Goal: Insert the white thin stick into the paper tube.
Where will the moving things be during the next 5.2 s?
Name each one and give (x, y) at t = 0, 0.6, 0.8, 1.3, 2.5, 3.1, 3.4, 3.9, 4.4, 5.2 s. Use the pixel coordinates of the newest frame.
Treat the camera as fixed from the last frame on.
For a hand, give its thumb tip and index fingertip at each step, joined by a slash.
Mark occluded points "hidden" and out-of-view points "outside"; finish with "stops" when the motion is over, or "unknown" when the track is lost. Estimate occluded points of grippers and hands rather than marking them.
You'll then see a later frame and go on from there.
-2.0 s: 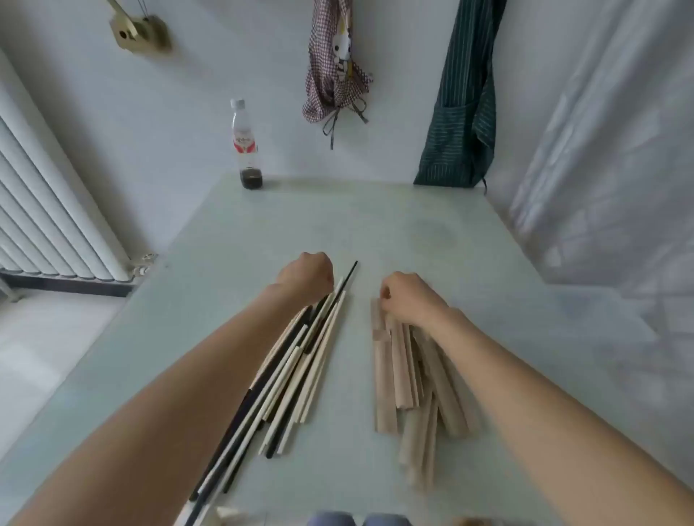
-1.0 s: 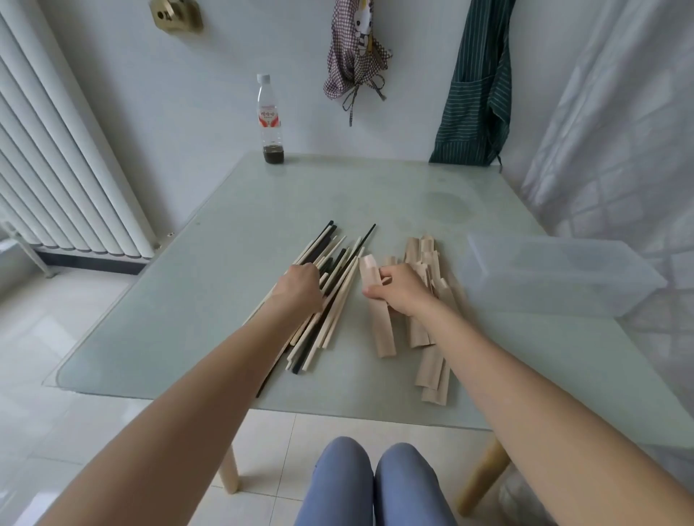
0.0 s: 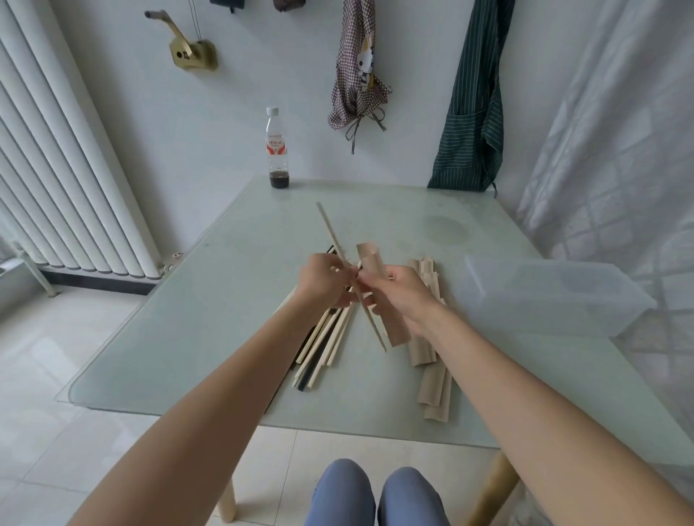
brown paper sleeve: (384, 297) (405, 324) (406, 324) (402, 320) (416, 318) (415, 322) (416, 321) (414, 316) (415, 315) (396, 328)
white thin stick: (351, 277) (302, 246) (305, 243) (308, 237) (320, 238) (323, 227) (325, 233) (319, 220) (323, 219) (315, 212)
left hand: (353, 266)/(352, 275) (301, 242)/(306, 248) (303, 238)/(307, 244) (346, 257)/(340, 253) (359, 262)/(353, 252) (352, 259)/(354, 245) (353, 262)/(355, 248) (358, 251)/(349, 245) (360, 252)/(358, 244) (360, 250)/(355, 238)
right hand: (359, 269)/(355, 282) (381, 291)/(369, 306) (382, 293)/(370, 306) (381, 289)/(366, 297) (390, 283)/(373, 292) (387, 282)/(371, 287) (383, 286)/(376, 291) (384, 281)/(382, 280) (383, 290)/(382, 278) (382, 296)/(392, 285)

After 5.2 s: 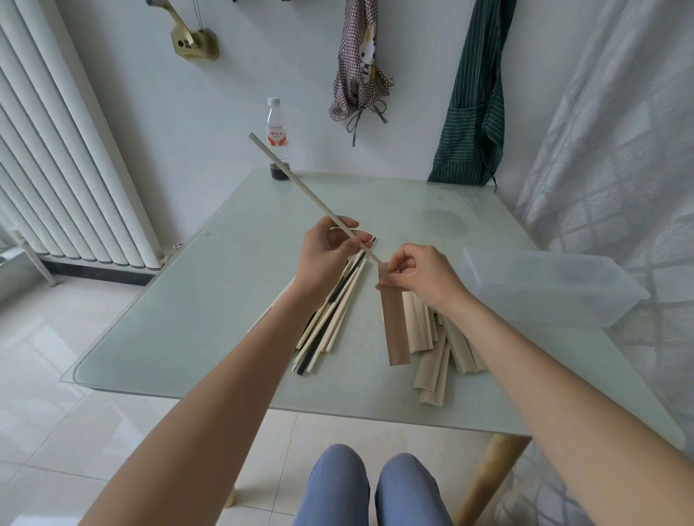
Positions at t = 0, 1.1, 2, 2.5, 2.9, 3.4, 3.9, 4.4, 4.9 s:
brown paper sleeve: (394, 314) (389, 313) (395, 305) (390, 302) (384, 289) (385, 285) (392, 292) (391, 282) (399, 287)
white thin stick: (316, 200) (338, 194) (349, 181) (349, 202) (363, 224) (369, 241) (370, 256) (370, 252) (384, 253)
left hand: (359, 238)/(355, 226) (357, 247)/(367, 232) (367, 243)/(373, 226) (371, 217)/(372, 216) (371, 220)/(375, 219) (370, 233)/(375, 230) (356, 228)/(351, 237) (336, 266)/(342, 273) (324, 304)/(332, 301)
right hand: (381, 283)/(390, 272) (373, 285)/(380, 277) (380, 256)/(385, 243) (377, 254)/(384, 239) (376, 249)/(384, 232) (368, 235)/(378, 220) (365, 240)/(376, 222) (372, 269)/(369, 278) (382, 262)/(374, 265)

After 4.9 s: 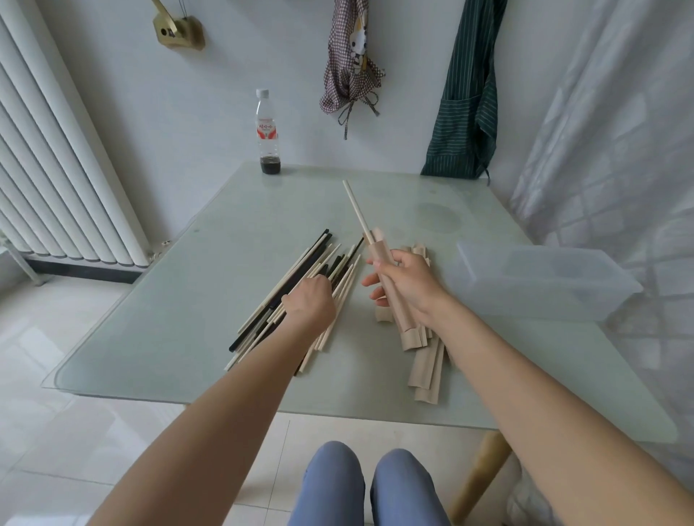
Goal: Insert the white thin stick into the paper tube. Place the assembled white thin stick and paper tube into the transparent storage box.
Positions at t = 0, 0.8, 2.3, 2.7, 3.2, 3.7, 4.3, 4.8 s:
brown paper sleeve: (393, 284) (424, 285) (421, 286) (427, 289) (499, 291) hidden hidden hidden
white thin stick: (377, 249) (396, 257) (395, 278) (400, 280) (465, 277) (602, 253) (597, 265) (605, 261)
white thin stick: hidden (323, 270) (386, 273) (393, 276) (461, 273) (604, 250) (599, 263) (607, 259)
left hand: (316, 302)/(324, 300) (346, 254)/(349, 258) (353, 254)/(360, 256) (363, 257)/(362, 262) (434, 246)/(428, 229) (510, 292)/(505, 262) (505, 287)/(501, 267) (511, 280)/(513, 248)
right hand: (375, 259)/(367, 262) (412, 268)/(404, 276) (408, 272)/(397, 283) (408, 274)/(397, 276) (483, 275)/(466, 276) (603, 284)/(586, 269) (612, 281)/(592, 271) (615, 278)/(595, 261)

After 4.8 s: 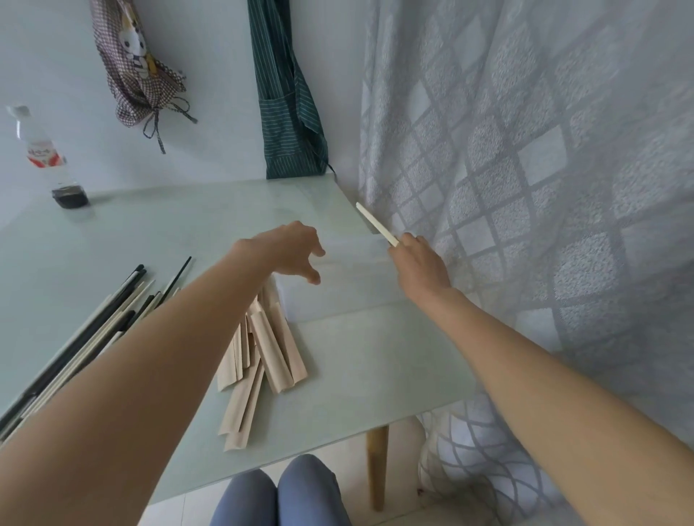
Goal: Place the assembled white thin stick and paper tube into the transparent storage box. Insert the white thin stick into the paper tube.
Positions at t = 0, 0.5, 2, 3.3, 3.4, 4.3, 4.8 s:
brown paper sleeve: hidden (413, 256) (356, 277) (369, 287) stops
white thin stick: (396, 243) (382, 243) (343, 280) (347, 291) stops
white thin stick: (397, 241) (382, 241) (343, 278) (347, 293) stops
white thin stick: hidden hidden hidden hidden hidden (150, 350) (119, 323)
left hand: (320, 281)/(323, 247) (318, 221)/(316, 211) (329, 282)/(297, 222) (199, 308)/(209, 302) (192, 336)/(197, 315) (139, 345)/(148, 335) (120, 310)/(143, 297)
right hand: (410, 256)/(395, 243) (406, 259)/(379, 236) (358, 273)/(343, 275) (248, 288)/(226, 281) (247, 319)/(232, 313) (192, 310)/(183, 302) (198, 299)/(211, 315)

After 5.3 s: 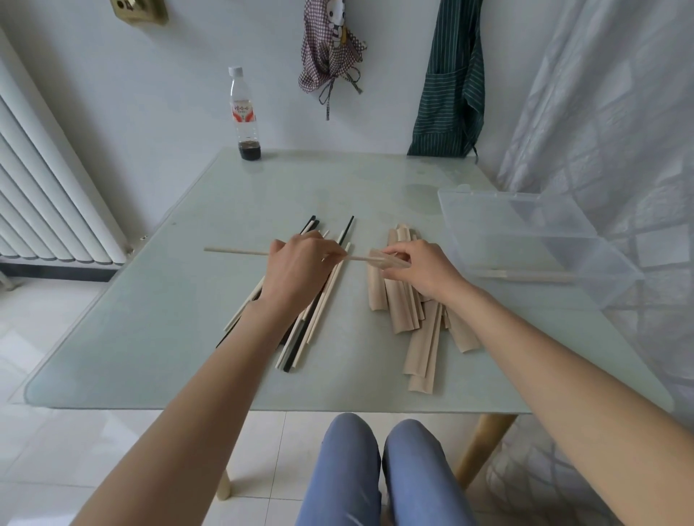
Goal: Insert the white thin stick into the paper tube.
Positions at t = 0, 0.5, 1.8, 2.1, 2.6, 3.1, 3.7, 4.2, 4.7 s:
brown paper sleeve: (406, 265) (408, 272) (420, 274) (422, 291) (415, 297) (421, 297) (419, 293) (422, 291) (416, 287)
white thin stick: (293, 255) (302, 254) (388, 260) (393, 262) (398, 266) (392, 269) (388, 268) (392, 269) (385, 269)
white thin stick: hidden hidden hidden hidden (343, 248) (321, 223) (326, 222) (328, 228) (357, 247)
left hand: (337, 245)/(345, 245) (344, 250)/(351, 251) (320, 271)/(315, 263) (320, 290)/(324, 286) (340, 256)/(350, 266) (352, 238)/(354, 234) (355, 239)/(341, 234) (338, 226)/(341, 239) (366, 237)/(361, 258)
right hand: (381, 272)/(377, 251) (380, 277)/(372, 254) (380, 262)/(381, 262) (387, 259)/(386, 260) (396, 267)/(388, 265) (392, 278)/(386, 272) (388, 275)/(381, 266) (391, 277)/(385, 266) (385, 271)/(377, 263)

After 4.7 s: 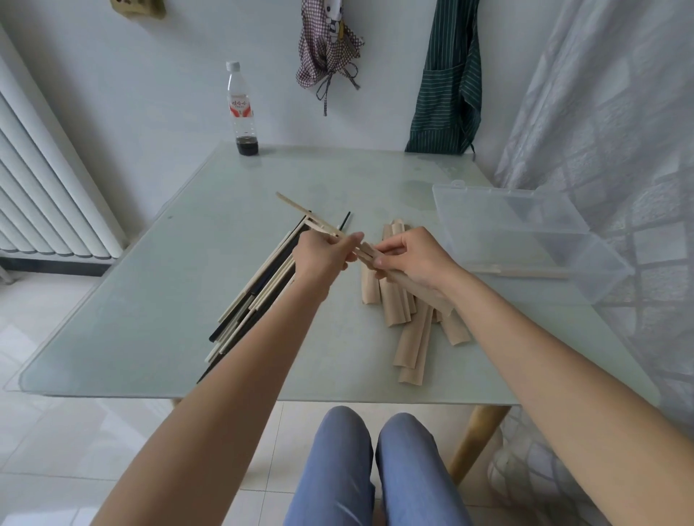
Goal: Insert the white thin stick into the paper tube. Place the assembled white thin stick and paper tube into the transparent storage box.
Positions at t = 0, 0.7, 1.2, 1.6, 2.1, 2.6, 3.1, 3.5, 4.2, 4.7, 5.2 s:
brown paper sleeve: (408, 281) (409, 275) (421, 251) (505, 233) (541, 283) stops
white thin stick: (377, 262) (379, 261) (385, 243) (470, 229) (521, 282) stops
white thin stick: (349, 241) (374, 255) (382, 239) (468, 224) (521, 280) stops
brown paper sleeve: (370, 278) (370, 278) (370, 278) (370, 278) (370, 278) (370, 278) (370, 269) (361, 241) (373, 251) (387, 252) (403, 250)
left hand: (358, 231)/(353, 251) (308, 219)/(304, 221) (324, 218)/(316, 220) (416, 212)/(416, 216) (465, 239)/(458, 231) (394, 246)/(402, 242) (369, 289)/(355, 281) (352, 274)/(345, 279) (309, 292)/(307, 285) (314, 291)/(315, 285) (325, 285)/(328, 276)
right hand: (377, 264)/(370, 257) (384, 264)/(374, 257) (374, 255)/(368, 236) (476, 232)/(465, 224) (533, 253)/(519, 258) (468, 230)/(449, 229) (398, 289)/(389, 290) (350, 244)/(353, 268) (366, 265)/(348, 259) (375, 257)/(358, 259) (390, 252)/(376, 253)

